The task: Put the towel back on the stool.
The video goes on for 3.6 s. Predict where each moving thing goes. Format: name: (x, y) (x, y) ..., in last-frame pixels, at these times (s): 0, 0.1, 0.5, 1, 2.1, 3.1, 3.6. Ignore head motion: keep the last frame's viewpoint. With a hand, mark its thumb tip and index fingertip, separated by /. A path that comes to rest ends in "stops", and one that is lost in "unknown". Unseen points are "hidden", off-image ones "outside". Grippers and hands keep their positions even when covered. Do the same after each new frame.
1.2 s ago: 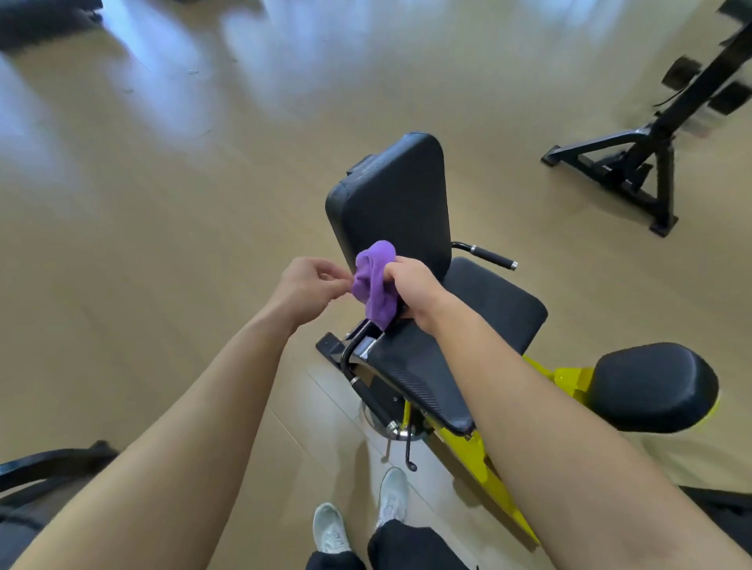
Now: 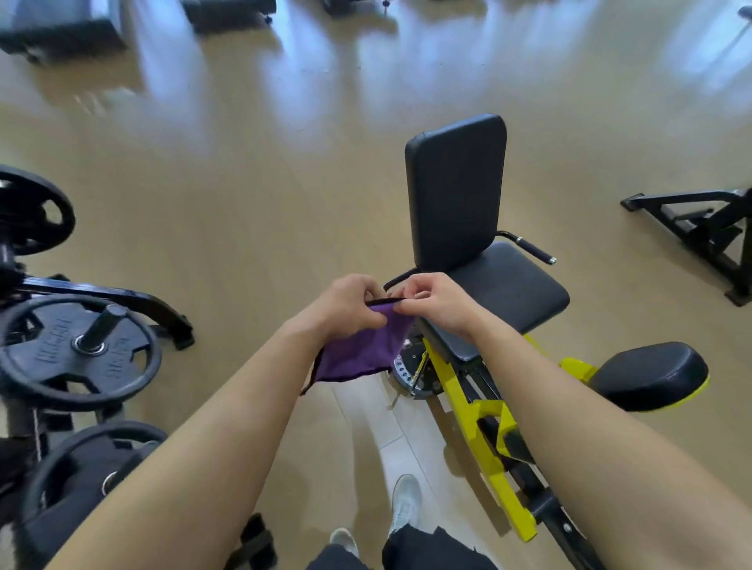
purple and dark gray towel: (362, 344) (359, 357) (355, 395) (339, 509) outside outside outside
left hand: (383, 320)/(384, 308) (371, 332)/(368, 324) (319, 373)/(318, 377) (288, 490)/(285, 489) outside outside outside
right hand: (395, 312)/(410, 311) (393, 315)/(407, 323) (387, 380)/(385, 368) (381, 452)/(396, 465) outside outside outside

